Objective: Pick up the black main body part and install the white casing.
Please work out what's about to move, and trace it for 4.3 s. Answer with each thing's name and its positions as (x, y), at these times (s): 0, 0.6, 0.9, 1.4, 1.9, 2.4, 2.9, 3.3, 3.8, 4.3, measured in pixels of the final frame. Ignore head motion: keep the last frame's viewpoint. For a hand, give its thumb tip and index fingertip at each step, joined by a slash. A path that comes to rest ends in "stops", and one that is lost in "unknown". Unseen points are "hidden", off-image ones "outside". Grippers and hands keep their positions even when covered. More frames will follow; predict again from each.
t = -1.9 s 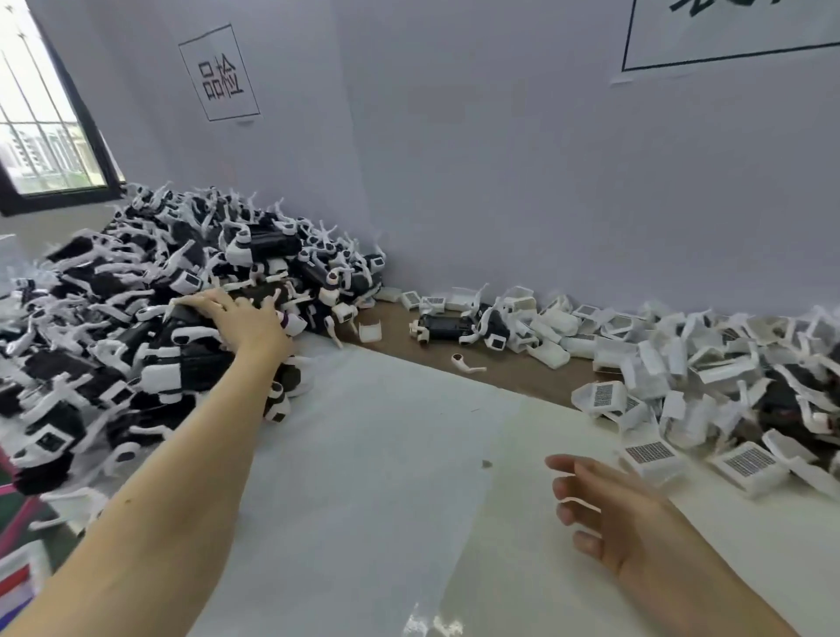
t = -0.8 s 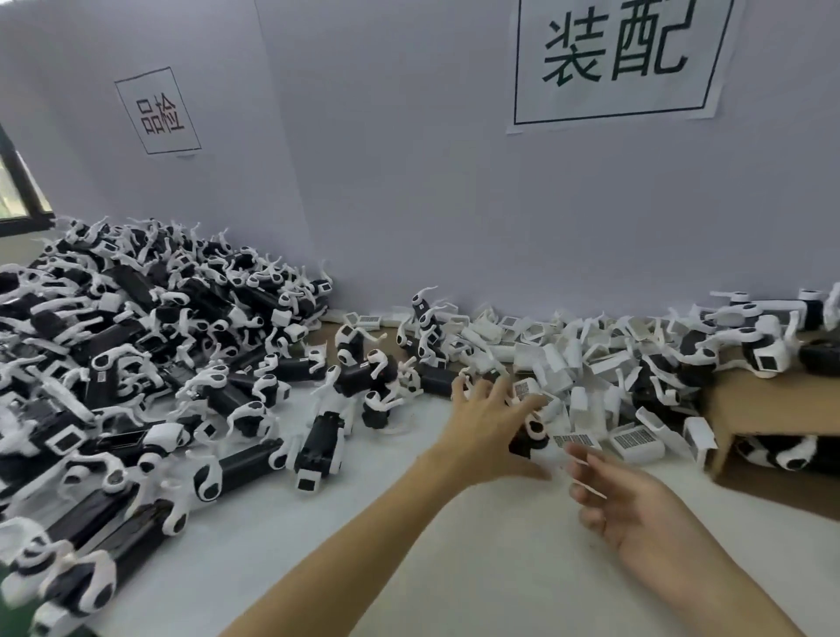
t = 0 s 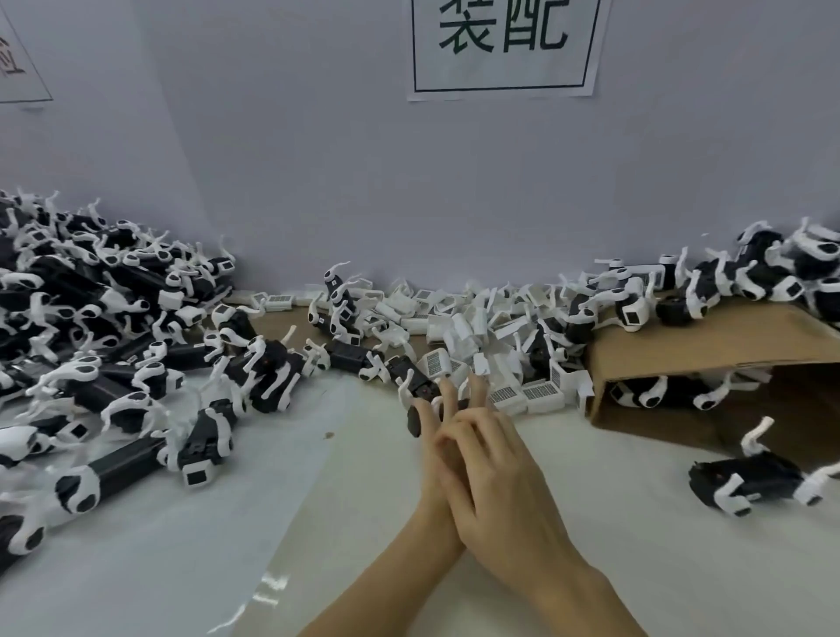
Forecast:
black robot dog body with white legs: (433, 418) (493, 401) (513, 409) (524, 410) (526, 414) (507, 443) (512, 410) (500, 397) (512, 421) (512, 435)
right hand: (441, 457)/(439, 444) (519, 418)/(527, 378) (542, 405)/(534, 387) (571, 387)/(541, 391) (547, 428)/(550, 370) (543, 423)/(512, 430) (540, 410)/(552, 370) (535, 411)/(513, 393) (513, 447)/(510, 412) (530, 454)/(528, 413)

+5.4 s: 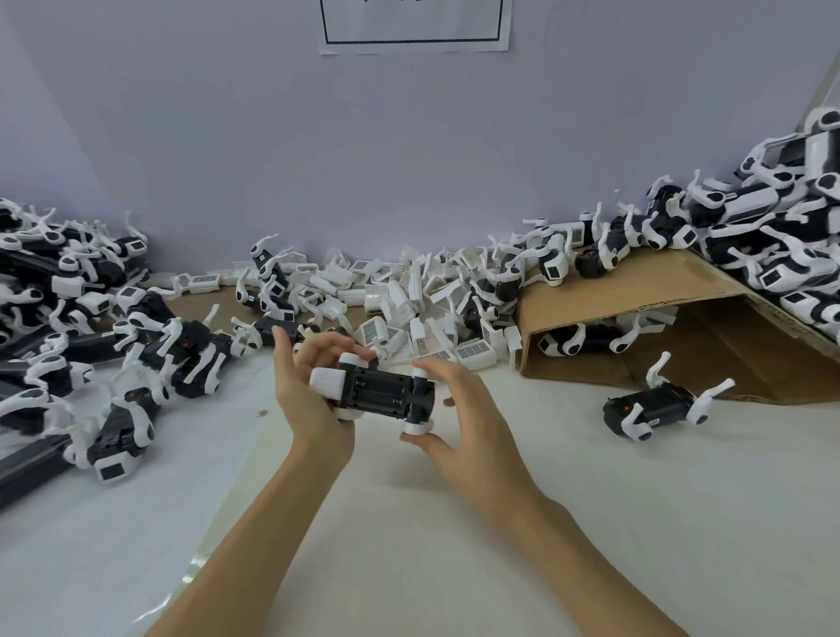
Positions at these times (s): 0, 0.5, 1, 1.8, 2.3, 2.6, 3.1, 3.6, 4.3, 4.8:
black robot dog body with white legs: (378, 391) (395, 380) (349, 370) (403, 392) (433, 414) (437, 416) (433, 416) (436, 414) (439, 407) (453, 407)
white casing with grille: (434, 357) (434, 357) (434, 357) (472, 366) (477, 380) (467, 383) (441, 391) (438, 400) (443, 392) hidden
left hand: (287, 325)/(352, 349) (338, 317)/(376, 347) (303, 349)/(327, 362) (360, 354)/(383, 374) (394, 360)/(414, 390) (394, 350)/(420, 388) (395, 349)/(416, 380) (397, 349)/(421, 379) (401, 340)/(426, 342) (450, 360)/(445, 347)
right hand: (406, 432)/(419, 368) (418, 407)/(425, 368) (422, 405)/(420, 374) (473, 386)/(475, 347) (495, 385)/(478, 379) (488, 386)/(466, 366) (460, 406)/(443, 373) (438, 427)/(436, 389) (443, 426)/(445, 368) (451, 420)/(457, 367)

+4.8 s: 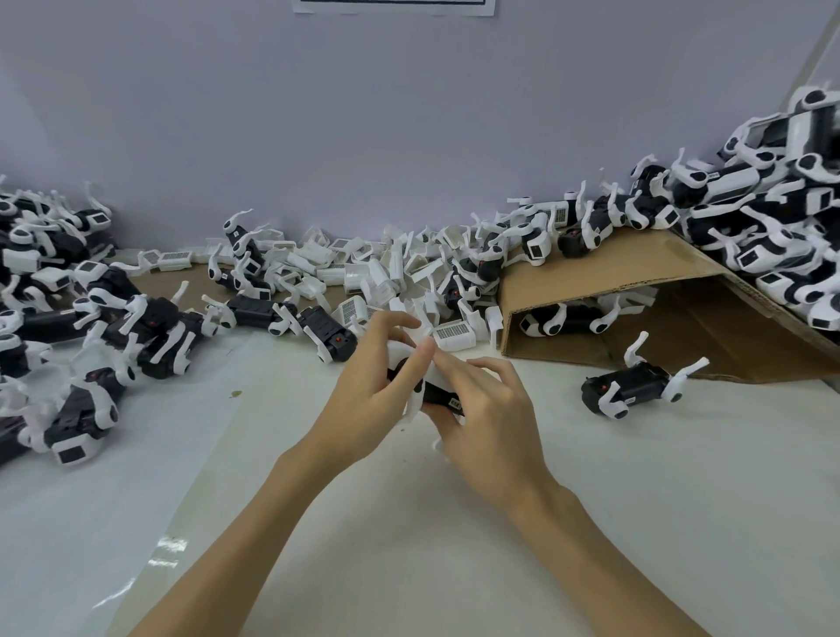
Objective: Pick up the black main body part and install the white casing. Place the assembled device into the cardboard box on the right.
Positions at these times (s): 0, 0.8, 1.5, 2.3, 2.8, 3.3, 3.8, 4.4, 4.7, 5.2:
black robot dog body with white legs: (430, 386) (425, 378) (443, 386) (445, 384) (432, 369) (436, 369) (418, 363) (541, 258) (835, 96) hidden
white casing with grille: hidden hidden (456, 392) (452, 378) (452, 364) (446, 354) (425, 353) (543, 244) hidden hidden
left hand: (427, 337)/(423, 324) (453, 375)/(420, 344) (436, 393)/(426, 329) (432, 396)/(436, 345) (441, 353)/(406, 354) (405, 327)/(405, 363) (395, 321)/(413, 325) (378, 360)/(366, 321) (367, 382)/(367, 332) (349, 355)/(328, 332)
right hand: (429, 399)/(436, 346) (435, 396)/(433, 344) (435, 412)/(457, 379) (477, 356)/(474, 394) (439, 394)/(444, 352) (445, 389)/(442, 343) (454, 369)/(439, 354) (553, 267)/(542, 291) (689, 149)/(682, 160) (487, 363)/(465, 365)

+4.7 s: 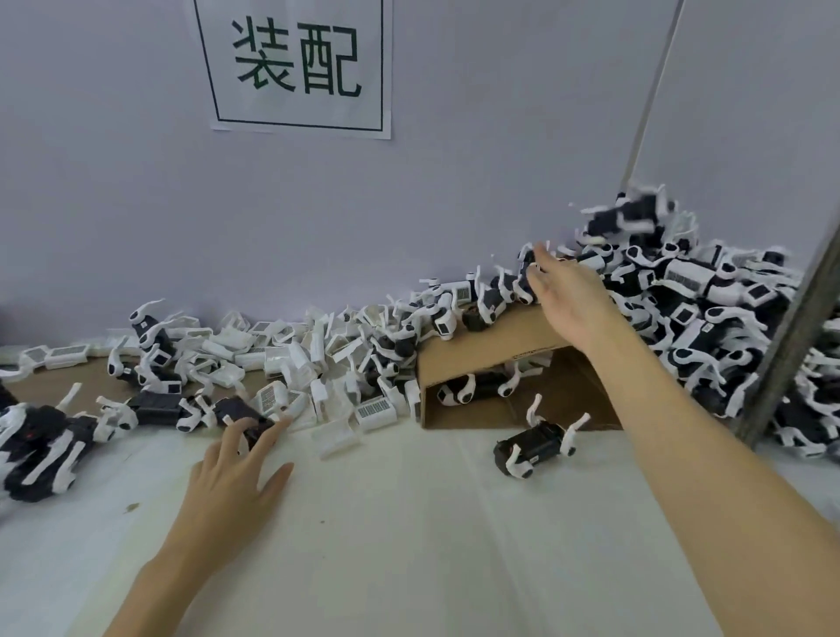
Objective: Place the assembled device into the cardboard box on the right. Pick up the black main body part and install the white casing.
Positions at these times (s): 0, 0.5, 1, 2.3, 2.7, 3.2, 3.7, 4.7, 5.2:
black robot dog body with white legs: (244, 419) (232, 438) (352, 459) (361, 436) (371, 445) (362, 443) (365, 467) (371, 434) (360, 476)
left hand: (286, 472)/(285, 419) (266, 447)/(241, 426) (347, 467)/(320, 442) (346, 463)/(335, 409) (328, 454)/(345, 408) (332, 440)/(337, 404) (344, 498)/(349, 417) (340, 445)/(388, 456) (329, 422)/(361, 439)
right hand: (542, 249)/(542, 254) (403, 440)/(382, 444) (392, 419)/(367, 434) (405, 418)/(389, 400) (409, 421)/(388, 427) (389, 429)/(389, 407) (373, 496)/(380, 427) (368, 454)/(374, 428) (360, 487)/(367, 460)

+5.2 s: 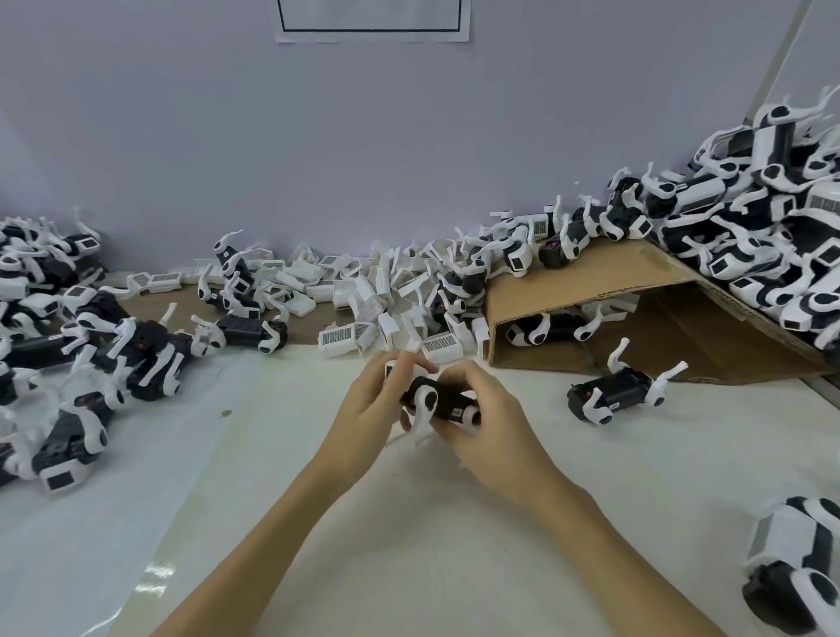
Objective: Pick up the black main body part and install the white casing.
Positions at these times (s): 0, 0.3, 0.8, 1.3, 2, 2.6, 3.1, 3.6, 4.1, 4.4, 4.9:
black robot dog body with white legs: (437, 399) (436, 397) (418, 378) (358, 416) (373, 380) (328, 364) (347, 369) (356, 374) (402, 394) (410, 405) (406, 412)
white casing with grille: (398, 367) (398, 367) (398, 367) (398, 367) (397, 365) (396, 365) (405, 389) (433, 378) (482, 368) (463, 348) (422, 383)
left hand: (402, 348)/(432, 369) (376, 337)/(425, 352) (407, 402)/(403, 341) (273, 333)/(320, 392) (330, 331)/(347, 373) (275, 344)/(307, 367) (295, 341)/(322, 366) (307, 342)/(331, 367) (360, 336)/(373, 381) (360, 333)/(385, 384) (372, 335)/(399, 367)
right hand: (429, 415)/(437, 390) (430, 416)/(443, 391) (431, 422)/(449, 354) (367, 465)/(393, 388) (395, 428)/(408, 366) (430, 393)/(409, 364) (423, 398)/(423, 368) (434, 393)/(438, 392) (469, 371)/(462, 360) (453, 366)/(448, 357) (432, 393)/(421, 369)

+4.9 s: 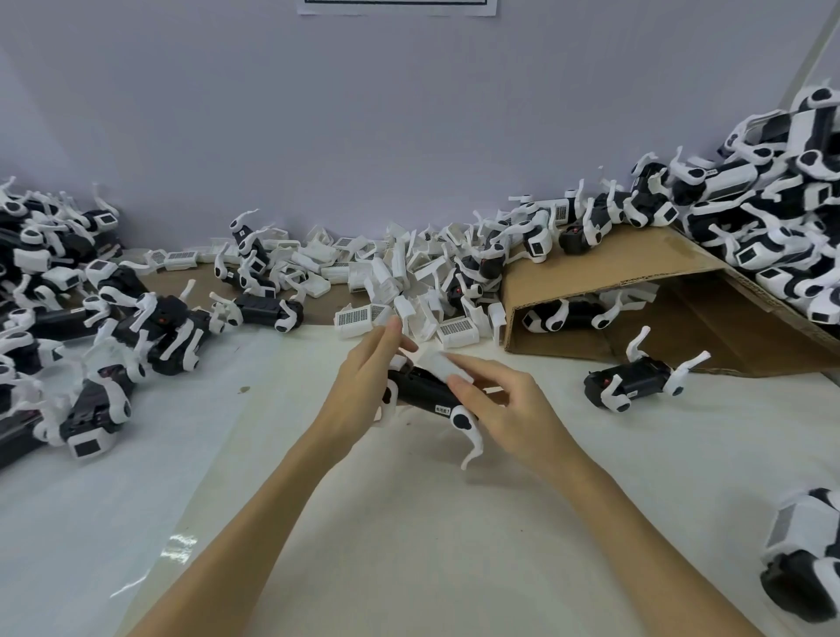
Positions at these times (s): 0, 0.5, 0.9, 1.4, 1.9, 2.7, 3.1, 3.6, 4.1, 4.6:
black robot dog body with white legs: (425, 393) (426, 410) (430, 404) (428, 377) (432, 375) (444, 371) (445, 373) (447, 373) (442, 379) (444, 385)
white casing with grille: (441, 365) (426, 388) (426, 383) (431, 376) (432, 384) (456, 382) (457, 385) (459, 381) (452, 389) (452, 394)
left hand: (393, 314)/(418, 348) (425, 356)/(421, 358) (424, 348)/(421, 352) (424, 333)/(413, 313) (430, 352)/(422, 327) (452, 378)/(422, 344) (448, 366)/(422, 337) (451, 376)/(452, 334) (445, 380)/(443, 349) (442, 377)/(440, 350)
right hand: (451, 374)/(440, 350) (419, 404)/(429, 373) (416, 385)/(424, 375) (451, 380)/(438, 364) (441, 395)/(437, 379) (462, 392)/(450, 350) (453, 384)/(450, 353) (454, 384)/(449, 350) (452, 392)/(450, 366) (452, 391)/(453, 377)

